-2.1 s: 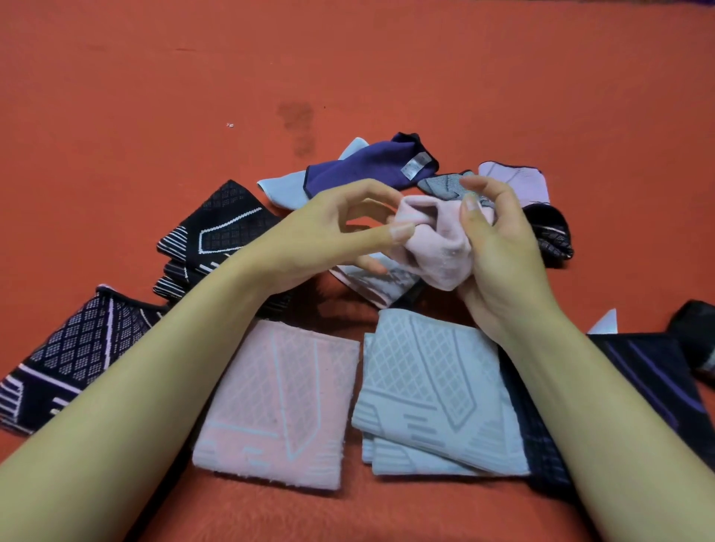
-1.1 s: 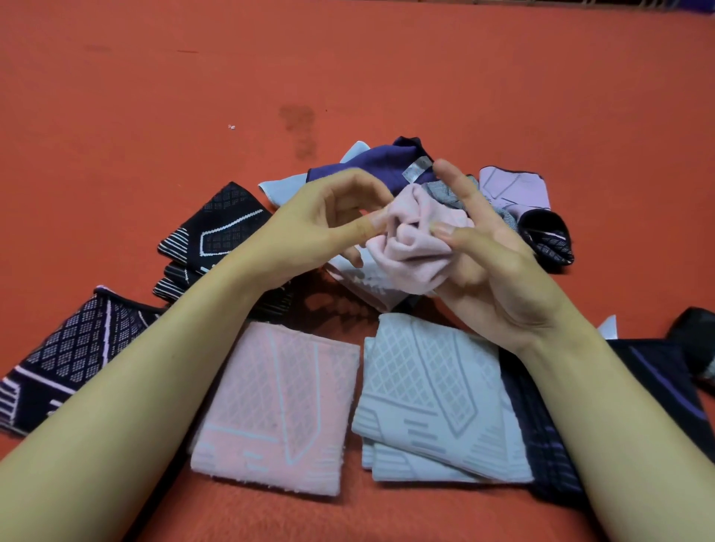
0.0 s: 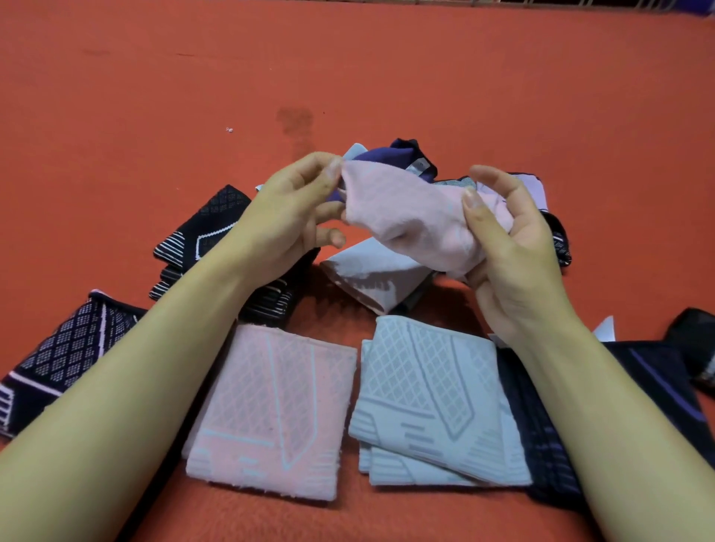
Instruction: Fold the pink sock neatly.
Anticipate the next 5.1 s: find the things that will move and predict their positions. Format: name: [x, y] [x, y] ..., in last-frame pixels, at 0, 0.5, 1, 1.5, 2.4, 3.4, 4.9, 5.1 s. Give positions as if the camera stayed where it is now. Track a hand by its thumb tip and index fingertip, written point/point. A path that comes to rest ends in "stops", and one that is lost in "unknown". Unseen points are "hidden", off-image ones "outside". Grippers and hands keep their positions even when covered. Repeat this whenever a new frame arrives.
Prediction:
pink patterned sock: [422, 218] [411, 217] [413, 223] [394, 200] [389, 230] [430, 231] [391, 217] [404, 216]
left hand: [342, 168]/[347, 180] [363, 186]/[371, 214] [339, 156]/[317, 212] [319, 150]/[321, 170] [311, 163]/[316, 187] [347, 184]/[368, 210] [355, 182]/[338, 178] [382, 220]/[356, 161]
right hand: [464, 195]/[467, 175] [446, 207]/[458, 174] [504, 187]/[511, 186] [475, 211]/[473, 180] [485, 216]/[486, 196] [478, 190]/[461, 203] [420, 234]/[407, 227] [433, 224]/[412, 226]

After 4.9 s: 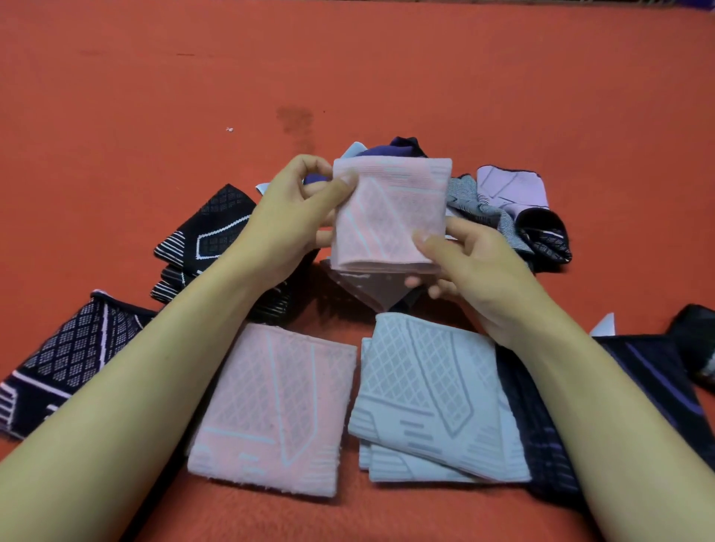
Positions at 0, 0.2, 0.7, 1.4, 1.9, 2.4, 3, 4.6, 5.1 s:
pink patterned sock: [391, 215] [404, 214] [388, 180] [301, 379] [266, 401] [259, 415] [261, 409] stops
pink patterned sock: [374, 288] [374, 288] [374, 288] [374, 288] [374, 288] [374, 288] [386, 255] [385, 245] [382, 251]
left hand: [355, 181]/[338, 177] [382, 219]/[356, 160] [333, 232]/[360, 212] [287, 307]/[277, 310] [301, 277]/[281, 322] [308, 300]/[284, 326] [325, 245]/[321, 270] [358, 253]/[370, 247] unknown
right hand: [420, 231]/[408, 225] [433, 221]/[412, 224] [407, 244]/[399, 244] [364, 343]/[331, 327] [381, 350]/[297, 350] [327, 384]/[311, 362] [367, 309]/[393, 289] [408, 246]/[383, 233] [395, 254]/[401, 265]

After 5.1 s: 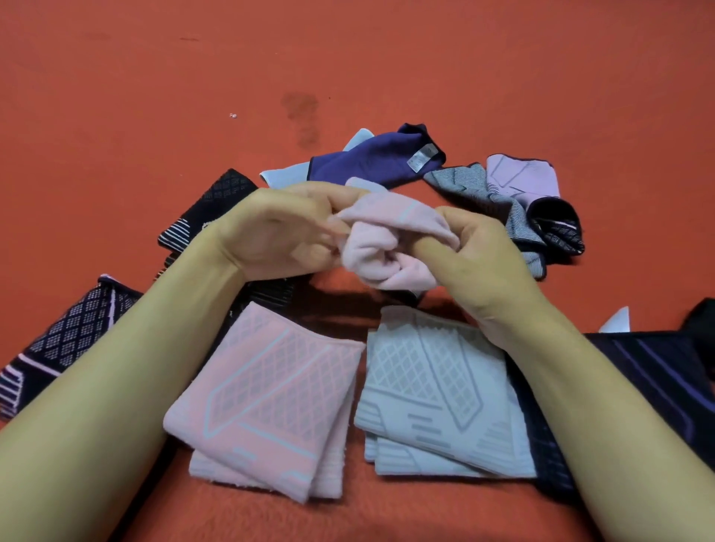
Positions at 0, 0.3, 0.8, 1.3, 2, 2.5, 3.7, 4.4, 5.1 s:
pink patterned sock: [393, 239] [387, 232] [392, 245] [364, 273] [412, 224] [412, 234] [401, 203] [400, 177] [410, 201]

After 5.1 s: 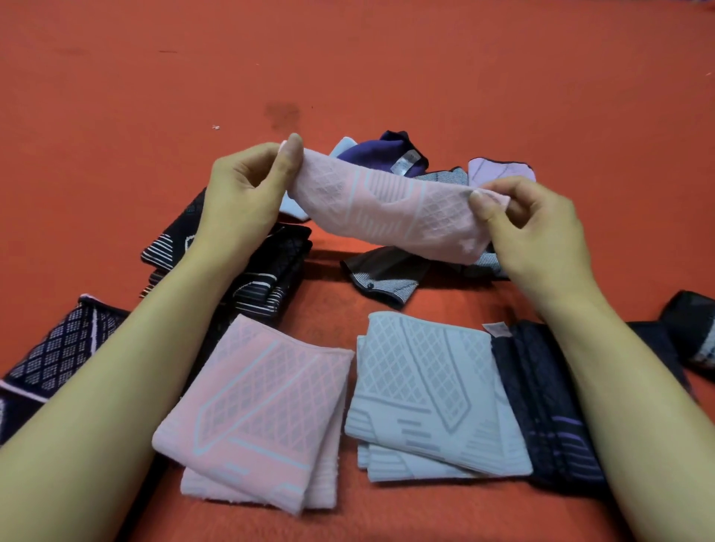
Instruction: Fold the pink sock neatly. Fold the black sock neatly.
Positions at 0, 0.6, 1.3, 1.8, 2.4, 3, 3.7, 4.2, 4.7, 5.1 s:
pink patterned sock: [391, 208] [402, 223] [407, 257] [384, 263] [385, 238] [378, 204] [319, 313] [275, 396] [268, 399] [268, 399]
black patterned sock with grey lining: [397, 272] [397, 272] [397, 272] [397, 272] [397, 272] [397, 272] [397, 272] [397, 272] [397, 272] [403, 254]
left hand: [296, 140]/[313, 178] [325, 192]/[332, 182] [331, 186]/[346, 170] [353, 228]/[350, 167] [323, 199]/[333, 136] [342, 227]/[315, 158] unknown
right hand: [479, 195]/[476, 200] [491, 189]/[499, 183] [431, 218]/[412, 208] [428, 212]/[405, 223] [444, 231]/[428, 228] [410, 240]/[403, 214] unknown

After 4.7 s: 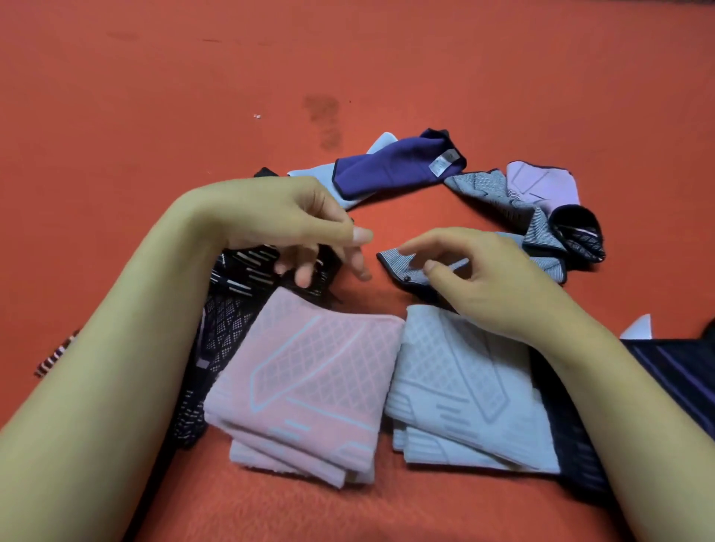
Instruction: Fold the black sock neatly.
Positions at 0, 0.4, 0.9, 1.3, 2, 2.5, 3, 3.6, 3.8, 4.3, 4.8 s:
black patterned sock with grey lining: [430, 266] [444, 250] [430, 236] [431, 242] [500, 225] [480, 204] [489, 217] [480, 232] [490, 252] [522, 246] [482, 205]
left hand: [365, 235]/[353, 268] [382, 240]/[388, 226] [388, 209]/[400, 206] [394, 215]/[401, 222] [458, 189]/[464, 192] [474, 198]/[505, 188] [473, 231]/[484, 211] [459, 227]/[457, 209] [528, 241]/[527, 219] [484, 182]/[480, 209] [441, 182]/[462, 188]
right hand: [431, 266]/[401, 255] [435, 269]/[435, 269] [412, 254]/[417, 252] [416, 253]/[424, 253] [530, 184]/[536, 188] [522, 202]/[498, 191] [525, 239]/[518, 203] [489, 241]/[495, 219] [518, 239]/[518, 212] [521, 231]/[499, 213] [503, 204]/[474, 186]

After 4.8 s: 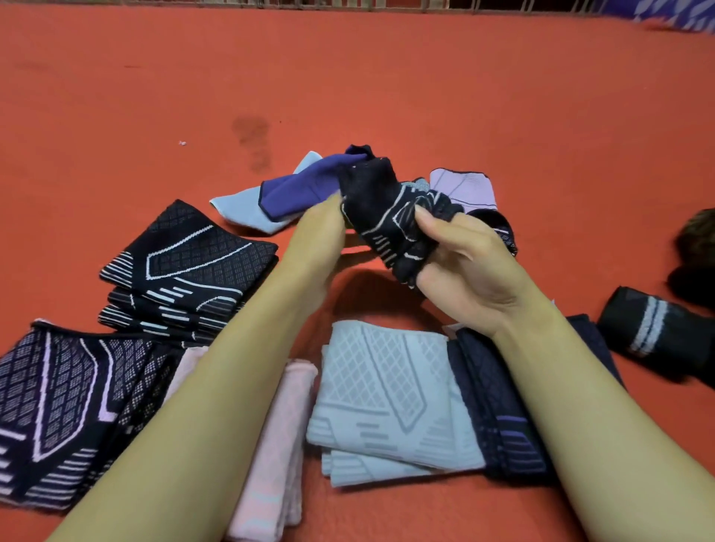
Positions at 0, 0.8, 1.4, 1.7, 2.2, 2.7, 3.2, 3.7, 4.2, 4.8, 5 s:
black patterned sock with grey lining: [393, 218] [411, 233] [395, 229] [394, 235] [401, 234] [399, 205] [414, 231] [438, 205] [401, 247] [417, 245] [401, 236]
left hand: [354, 199]/[376, 203] [361, 184]/[369, 207] [310, 169]/[302, 205] [302, 161]/[306, 197] [287, 158]/[301, 211] [337, 193]/[341, 187] [371, 217]/[387, 215] [370, 239]/[393, 228] [379, 225]/[396, 222] [398, 243]/[393, 250] [376, 217]/[370, 221]
right hand: [407, 216]/[382, 201] [420, 204]/[415, 227] [453, 192]/[437, 215] [484, 189]/[488, 193] [514, 175]/[506, 184] [491, 178]/[472, 181] [444, 212]/[438, 200] [436, 219]/[444, 195] [424, 248]/[398, 217] [429, 228]/[437, 197] [438, 213]/[402, 219]

